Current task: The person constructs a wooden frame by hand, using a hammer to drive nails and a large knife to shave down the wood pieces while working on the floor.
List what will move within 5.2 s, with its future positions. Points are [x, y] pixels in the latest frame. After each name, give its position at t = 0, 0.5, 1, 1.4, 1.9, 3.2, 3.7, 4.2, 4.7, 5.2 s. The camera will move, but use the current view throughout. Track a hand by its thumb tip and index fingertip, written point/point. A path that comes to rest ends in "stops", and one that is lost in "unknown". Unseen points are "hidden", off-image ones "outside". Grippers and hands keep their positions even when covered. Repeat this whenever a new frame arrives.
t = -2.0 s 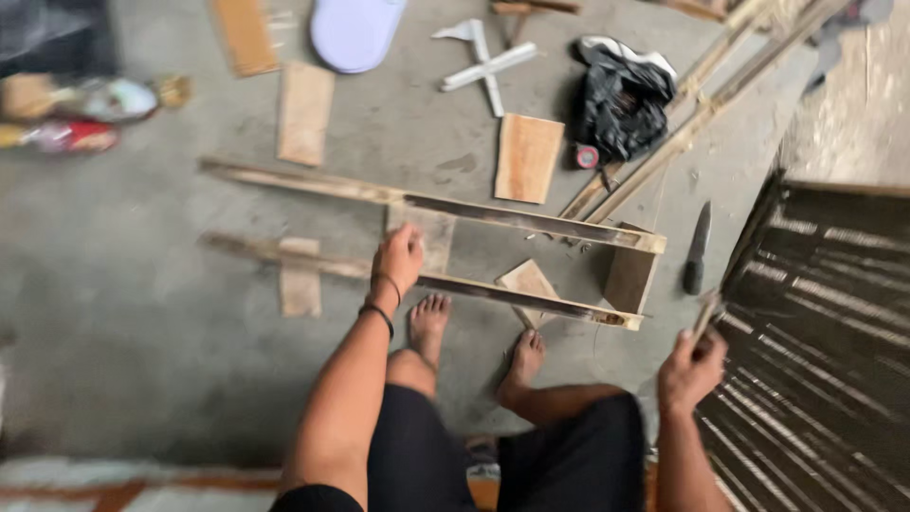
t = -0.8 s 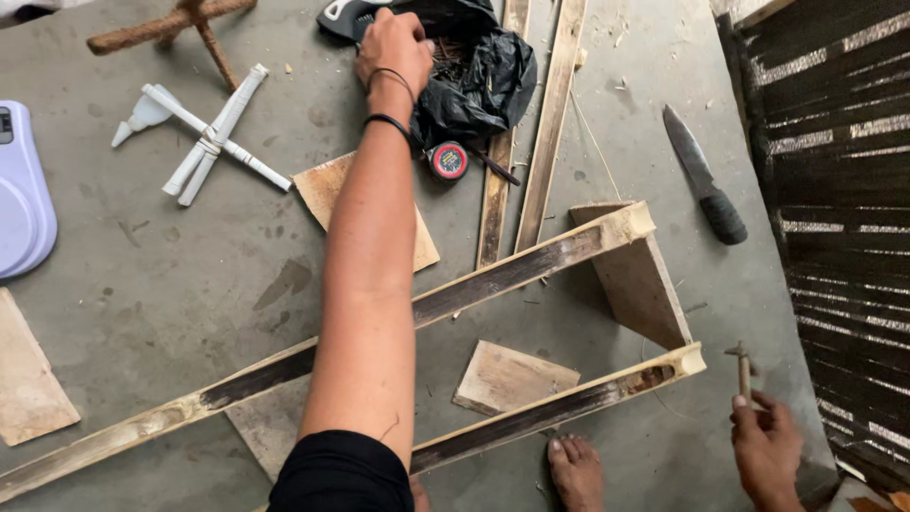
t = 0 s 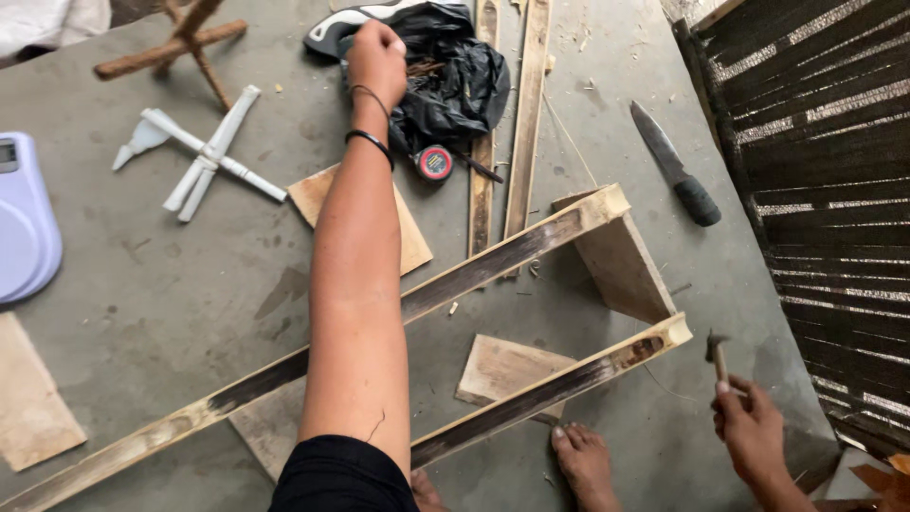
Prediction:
wooden-handled hammer: [719, 360] [736, 300] [800, 197] [709, 236] [788, 223] [715, 268] [696, 266] [745, 251] [743, 239] [729, 248]
small metal nail: hidden hidden hidden hidden [674, 264] [641, 254] [642, 252] [652, 248] [666, 243] [688, 236]
left hand: [396, 39]/[391, 40] [382, 22]/[375, 16] [531, 71]/[526, 103] [785, 386]/[811, 374] [681, 258]/[682, 249] [649, 252]/[637, 235] [649, 254]/[639, 236] [662, 261]/[657, 251] [778, 333]/[806, 318] [686, 249]/[685, 233]
right hand: [718, 386]/[721, 379] [744, 330]/[735, 327] [811, 246]/[805, 235] [710, 271]/[707, 252] [778, 262]/[776, 241] [710, 294]/[712, 279] [701, 294]/[701, 281] [735, 282]/[726, 283] [731, 269]/[721, 272] [723, 281]/[709, 284]

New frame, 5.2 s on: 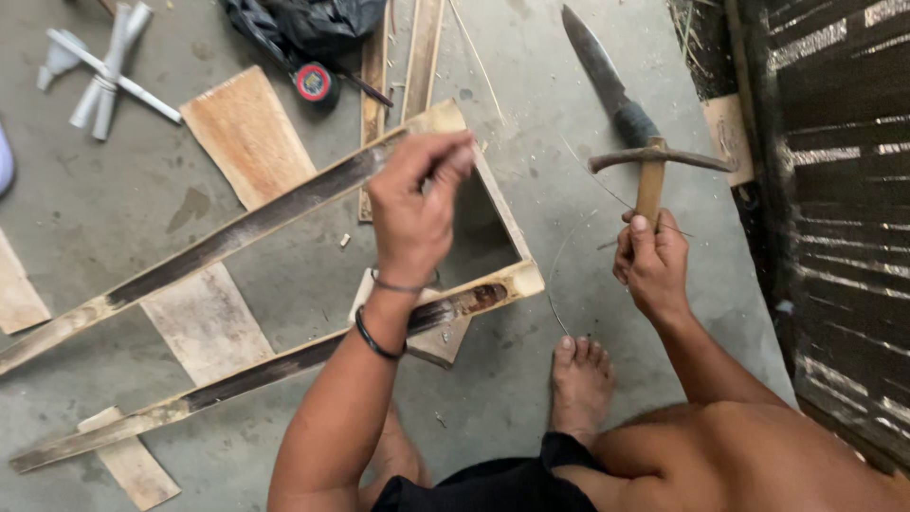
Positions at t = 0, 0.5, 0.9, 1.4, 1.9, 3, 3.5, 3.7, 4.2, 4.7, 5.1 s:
wooden-handled hammer: [651, 176] [634, 176] [629, 181] [627, 180] [629, 182] [596, 310] [604, 315] [601, 307] [624, 194] [605, 198] [606, 203]
small metal nail: [471, 141] [530, 253] [529, 262] [535, 263] [539, 262] hidden hidden hidden hidden [532, 269] [532, 269]
left hand: [471, 157]/[467, 138] [528, 253]/[525, 244] [532, 264]/[529, 257] [531, 266]/[537, 254] [531, 265]/[540, 255] [526, 268]/[524, 221] [528, 270]/[523, 220] [529, 273]/[525, 223] [531, 268]/[536, 235] [548, 295]/[539, 237] [548, 290]/[542, 236]
right hand: [636, 217]/[628, 221] [622, 217]/[613, 222] [618, 220]/[609, 226] [618, 223]/[609, 230] [620, 226]/[608, 233] [651, 341]/[619, 294] [641, 340]/[623, 295] [653, 329]/[623, 290] [614, 250]/[615, 243] [600, 254]/[599, 247] [605, 260]/[601, 251]

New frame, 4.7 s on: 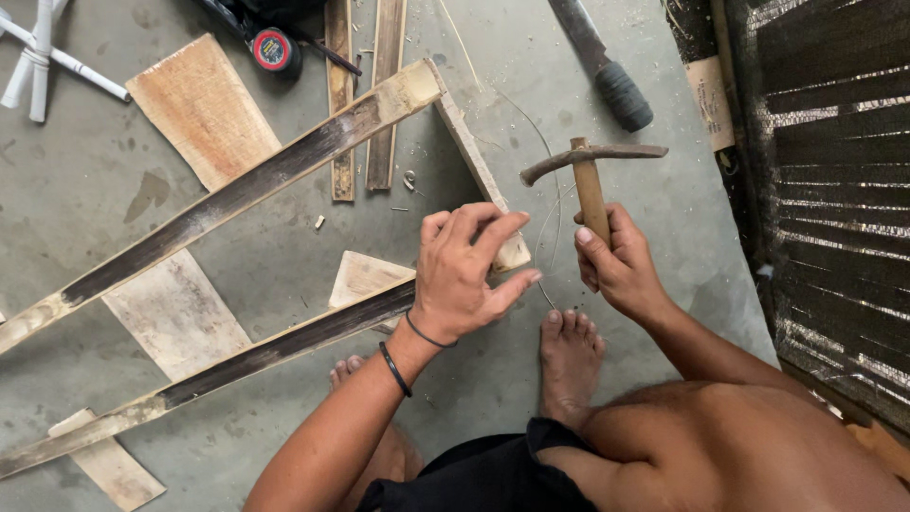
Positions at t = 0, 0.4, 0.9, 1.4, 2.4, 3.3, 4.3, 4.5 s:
wooden-handled hammer: [586, 174] [587, 179] [600, 290] [555, 298] [535, 222] [546, 155] [579, 178] [592, 224]
left hand: [532, 277]/[521, 217] [531, 271]/[524, 216] [523, 271]/[520, 208] [516, 271]/[519, 209] [522, 265]/[510, 226] [519, 257]/[519, 238] stops
right hand: [582, 231]/[580, 224] [587, 237]/[582, 228] [627, 311]/[618, 279] [610, 311]/[603, 279] [522, 254]/[524, 231] [525, 250]/[536, 208] [581, 236]/[580, 226] [615, 263]/[612, 240]

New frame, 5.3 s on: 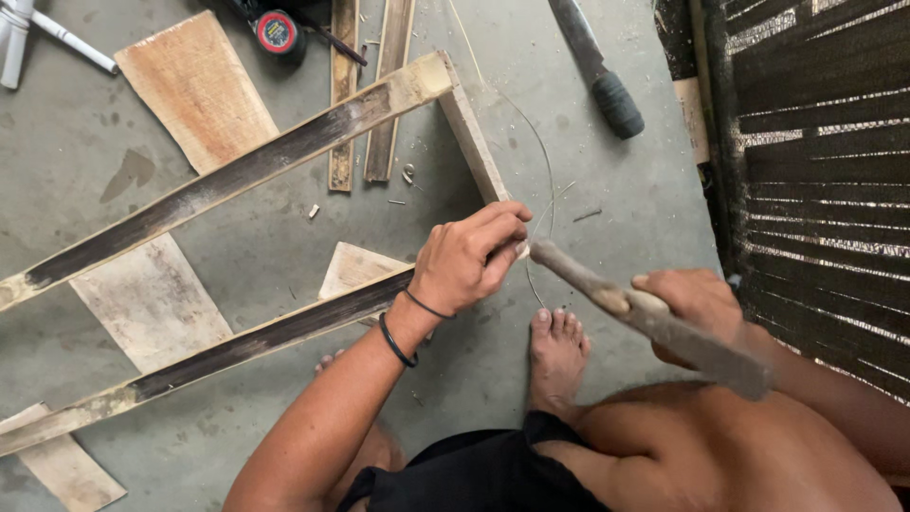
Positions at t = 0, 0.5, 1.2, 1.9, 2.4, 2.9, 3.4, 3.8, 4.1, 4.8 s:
wooden-handled hammer: [628, 306] [587, 278] [612, 273] [619, 311] [606, 287] [620, 306] [587, 292] [608, 306] [581, 292] [620, 265]
left hand: [518, 243]/[517, 236] [515, 246]/[514, 234] [535, 259]/[525, 234] [530, 261]/[522, 234] [521, 248]/[523, 233] [518, 247]/[520, 233] [519, 248]/[523, 232] [519, 247]/[520, 235] [518, 247]/[519, 236] [533, 267]/[528, 214]
right hand: [633, 314]/[628, 279] [627, 305]/[613, 285] [618, 298]/[626, 289] [624, 315]/[625, 284] [629, 305]/[620, 283] [625, 331]/[625, 287] [626, 316]/[619, 287] [633, 333]/[621, 297] [635, 320]/[618, 288] [632, 293]/[630, 272]

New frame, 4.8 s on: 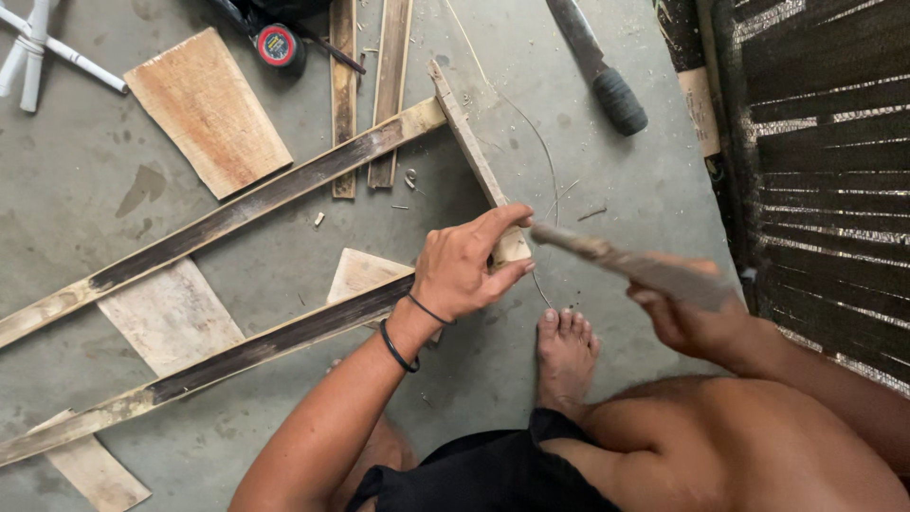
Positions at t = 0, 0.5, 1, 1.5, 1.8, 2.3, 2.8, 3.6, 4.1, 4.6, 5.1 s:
wooden-handled hammer: [620, 260] [599, 289] [575, 273] [607, 281] [590, 181] [564, 187] [556, 191] [614, 213] [585, 269] [586, 279] [639, 318]
long split bamboo strip with a brown knot: [256, 353] [254, 352] [253, 351] [254, 349] [257, 347] [268, 343] [274, 338] [260, 347] [256, 354] [258, 350] [261, 348]
left hand: [531, 265]/[524, 212] [526, 265]/[512, 206] [526, 263]/[510, 207] [525, 260]/[512, 200] [523, 267]/[523, 188] [531, 267]/[526, 201] [533, 256]/[520, 214] [536, 276]/[521, 189] [538, 274]/[510, 179] [532, 268]/[506, 168] [532, 265]/[506, 169]
right hand: [633, 288]/[630, 268] [630, 307]/[618, 279] [632, 301]/[618, 274] [626, 302]/[619, 283] [560, 240]/[572, 221] [525, 242]/[542, 217] [517, 234]/[533, 221] [625, 255]/[618, 240] [631, 289]/[617, 266] [639, 305]/[617, 274] [635, 307]/[633, 283]

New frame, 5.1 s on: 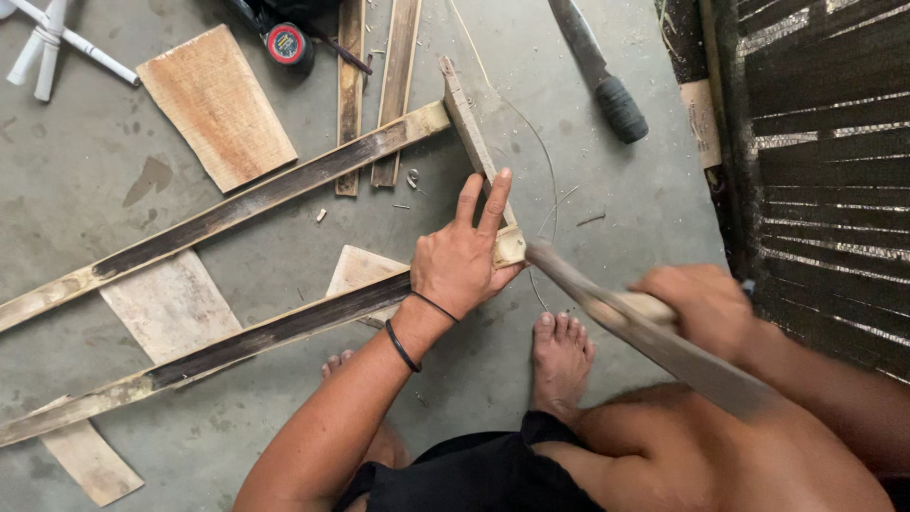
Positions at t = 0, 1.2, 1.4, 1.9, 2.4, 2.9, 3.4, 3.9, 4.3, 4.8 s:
wooden-handled hammer: [631, 319] [679, 355] [569, 273] [635, 337] [564, 273] [583, 279] [588, 270] [600, 187] [592, 184] [592, 184]
long split bamboo strip: [218, 218] [218, 218] [218, 218] [218, 218] [218, 218] [218, 218] [218, 218] [218, 218] [204, 222] [192, 216]
long split bamboo strip with a brown knot: [257, 338] [256, 339] [255, 339] [255, 340] [255, 339] [250, 342] [252, 343] [230, 344] stops
left hand: [528, 265]/[503, 169] [523, 261]/[505, 165] [521, 264]/[503, 165] [522, 262]/[506, 163] [523, 265]/[506, 165] [522, 263]/[504, 165] [528, 263]/[507, 161] [524, 273]/[513, 152] [379, 150]/[367, 131] [292, 12]/[287, 5]
right hand: [627, 308]/[626, 284] [629, 327]/[639, 296] [619, 297]/[619, 272] [631, 325]/[639, 295] [609, 301]/[623, 285] [615, 309]/[622, 285] [618, 281]/[616, 266] [607, 216]/[626, 204] [608, 184]/[623, 161] [532, 28]/[537, 14]

